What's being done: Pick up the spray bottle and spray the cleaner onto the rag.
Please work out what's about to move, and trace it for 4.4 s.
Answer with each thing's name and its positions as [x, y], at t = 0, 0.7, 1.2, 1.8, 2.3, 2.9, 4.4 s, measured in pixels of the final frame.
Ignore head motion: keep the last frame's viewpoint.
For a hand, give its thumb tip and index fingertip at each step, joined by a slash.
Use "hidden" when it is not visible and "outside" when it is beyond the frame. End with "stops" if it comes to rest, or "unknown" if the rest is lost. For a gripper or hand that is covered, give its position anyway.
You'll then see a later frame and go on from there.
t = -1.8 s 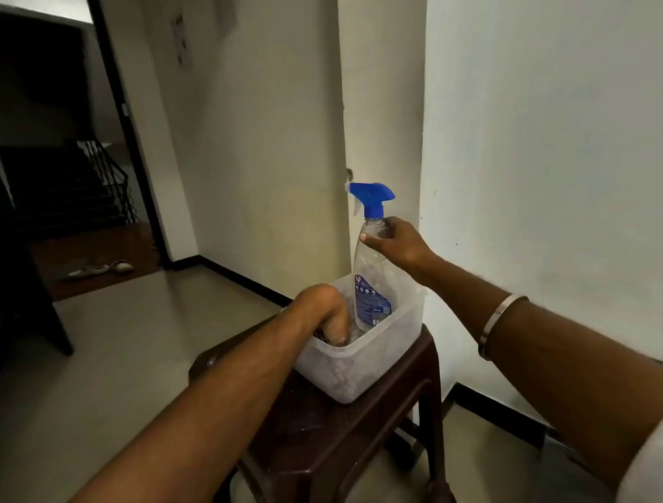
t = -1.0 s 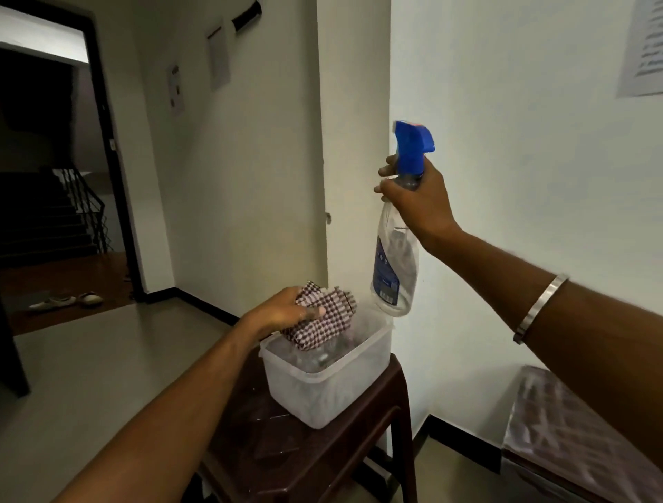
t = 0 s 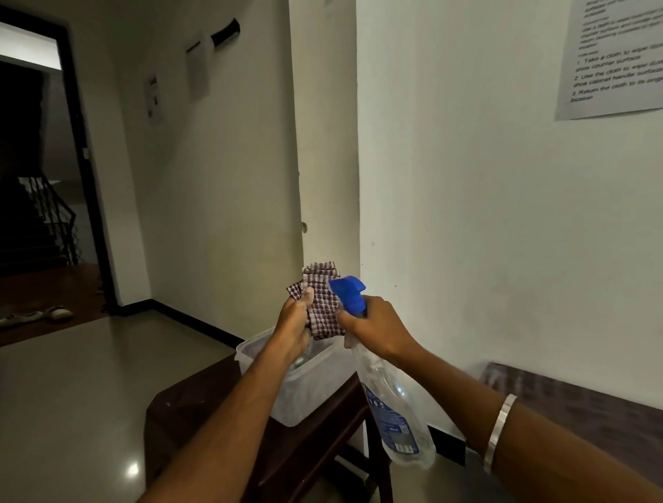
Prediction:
clear spray bottle with blue trigger head: [384, 382] [395, 374] [391, 395] [397, 406] [410, 411] [385, 379] [350, 268]
maroon and white checkered rag: [320, 300] [324, 304] [323, 303] [323, 299] [321, 298] [319, 303] [294, 296]
left hand: [312, 293]/[320, 291] [312, 298]/[325, 295] [312, 297]/[323, 296] [312, 295]/[323, 292] [308, 293]/[319, 290] [309, 299]/[320, 295] [281, 288]/[289, 284]
right hand: [338, 312]/[344, 316] [355, 303]/[360, 310] [342, 325]/[349, 331] [346, 338]/[353, 344] [358, 339]/[364, 343] [336, 314]/[345, 320] [316, 206]/[326, 218]

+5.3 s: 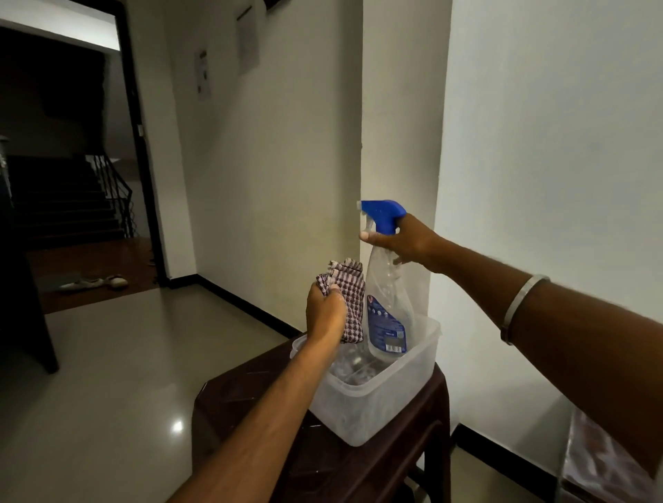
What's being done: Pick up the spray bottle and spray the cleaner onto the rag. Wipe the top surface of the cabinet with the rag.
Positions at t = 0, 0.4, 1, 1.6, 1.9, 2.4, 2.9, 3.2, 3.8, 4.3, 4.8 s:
clear spray bottle with blue trigger head: [386, 287] [401, 305] [410, 302] [410, 302] [410, 302] hidden hidden hidden hidden hidden hidden
maroon and white checkered rag: [346, 297] [353, 298] [379, 309] [582, 358] outside outside outside outside outside outside outside
left hand: [333, 286]/[334, 280] [335, 288]/[338, 282] [359, 303]/[371, 293] [562, 355]/[600, 350] outside outside outside outside outside outside outside
right hand: [359, 233]/[374, 228] [382, 278]/[398, 258] [434, 287]/[453, 268] [610, 348]/[560, 334] outside outside outside outside outside outside outside

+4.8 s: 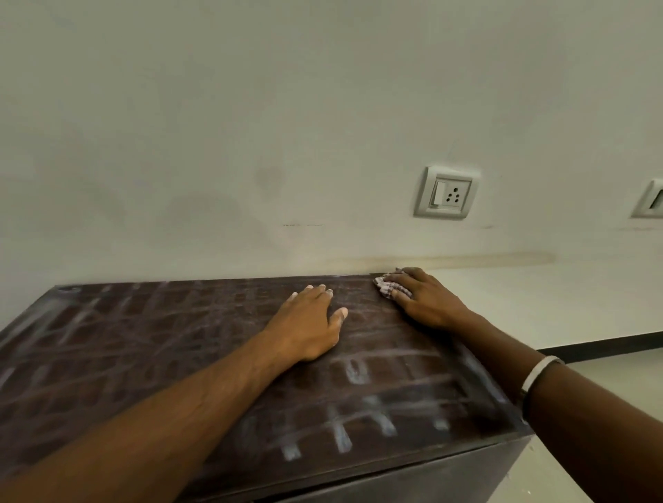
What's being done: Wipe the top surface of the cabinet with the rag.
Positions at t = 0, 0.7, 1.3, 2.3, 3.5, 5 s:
maroon and white checkered rag: [394, 285] [395, 290] [400, 303] [395, 279] [437, 330] [429, 397]
left hand: [345, 308]/[331, 286] [353, 318]/[337, 293] [355, 320]/[339, 294] [361, 329]/[348, 300] [372, 361]/[353, 324] [354, 396]/[333, 351]
right hand: [390, 288]/[384, 277] [390, 292]/[384, 280] [398, 308]/[391, 292] [391, 285]/[388, 271] [437, 336]/[428, 315] [429, 415]/[413, 374]

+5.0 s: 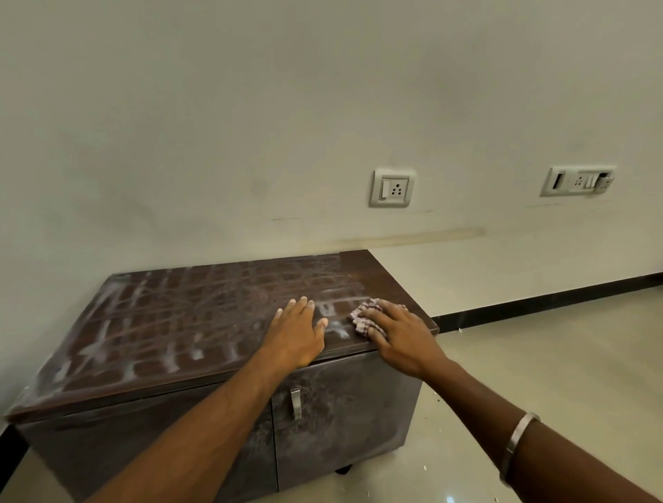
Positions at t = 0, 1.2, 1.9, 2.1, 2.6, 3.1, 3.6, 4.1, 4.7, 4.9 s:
maroon and white checkered rag: [370, 317] [354, 318] [342, 305] [348, 307] [345, 297] [339, 294] [348, 288] [353, 284] [342, 277] [347, 272]
left hand: [323, 318]/[311, 298] [310, 319]/[302, 297] [307, 310]/[299, 289] [307, 307]/[300, 287] [298, 301]/[290, 283] [295, 299]/[287, 282] [294, 302]/[286, 285] [292, 297]/[285, 280] [290, 287]/[283, 272] [287, 285]/[280, 270]
right hand: [368, 325]/[361, 307] [353, 325]/[344, 307] [337, 311]/[330, 297] [347, 314]/[339, 298] [343, 303]/[337, 288] [350, 303]/[342, 283] [344, 291]/[341, 271] [348, 290]/[342, 270] [335, 281]/[332, 264] [342, 276]/[338, 259]

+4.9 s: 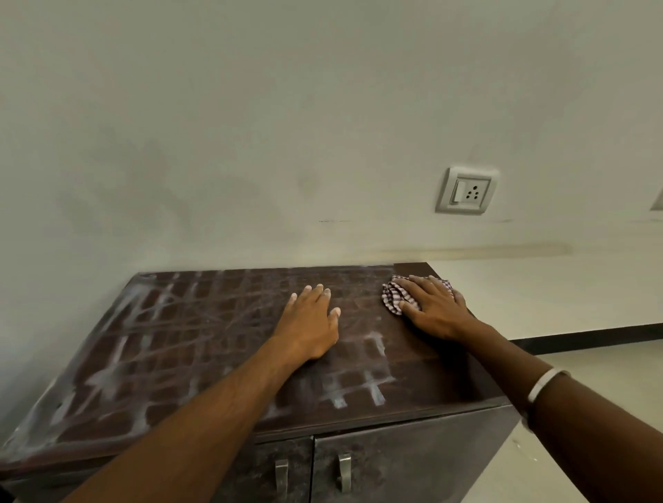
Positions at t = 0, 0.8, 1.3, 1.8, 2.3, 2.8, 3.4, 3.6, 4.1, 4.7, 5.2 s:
maroon and white checkered rag: [407, 295] [397, 286] [393, 273] [380, 272] [368, 272] [355, 274] [342, 283] [356, 293] [368, 303] [369, 318] [365, 337]
left hand: [336, 307]/[327, 286] [329, 297]/[321, 277] [323, 297]/[316, 277] [316, 295]/[309, 275] [312, 302]/[305, 281] [310, 302]/[303, 281] [310, 307]/[303, 285] [316, 312]/[308, 289] [317, 321]/[308, 296] [318, 338]/[309, 310] [309, 342]/[300, 311]
right hand: [401, 299]/[397, 276] [389, 289]/[388, 270] [386, 275]/[387, 259] [370, 274]/[372, 258] [356, 274]/[358, 259] [342, 275]/[346, 258] [328, 286]/[330, 268] [345, 296]/[344, 275] [356, 307]/[355, 284] [353, 322]/[352, 297] [351, 347]/[346, 313]

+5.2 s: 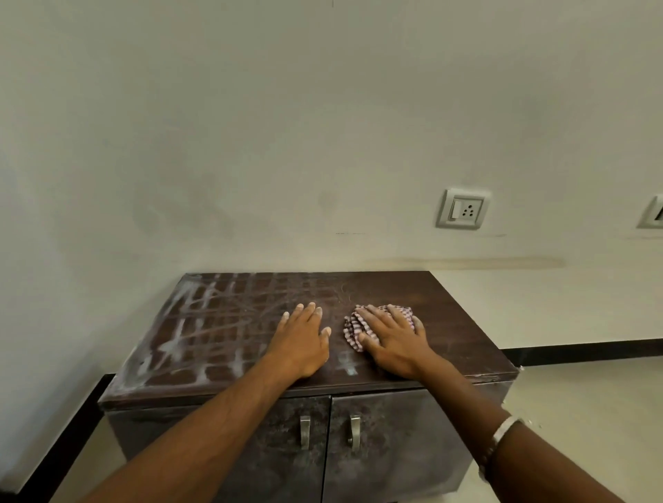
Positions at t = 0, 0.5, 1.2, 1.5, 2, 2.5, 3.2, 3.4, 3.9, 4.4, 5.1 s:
maroon and white checkered rag: [372, 325] [380, 344] [383, 348] [342, 355] [337, 345] [336, 324] [341, 309] [340, 295] [337, 287] [341, 280] [312, 279]
left hand: [327, 326]/[320, 303] [333, 340]/[324, 316] [316, 345]/[308, 320] [297, 348]/[288, 323] [292, 343]/[283, 319] [291, 319]/[285, 297] [293, 312]/[287, 293] [294, 310]/[288, 292] [295, 301]/[289, 284] [293, 292]/[287, 278] [286, 290]/[279, 275]
right hand: [360, 331]/[357, 305] [370, 351]/[366, 322] [367, 353]/[368, 323] [327, 366]/[327, 333] [322, 353]/[322, 323] [324, 333]/[323, 307] [334, 317]/[329, 293] [329, 301]/[328, 280] [329, 292]/[328, 274] [334, 283]/[334, 268] [302, 282]/[303, 266]

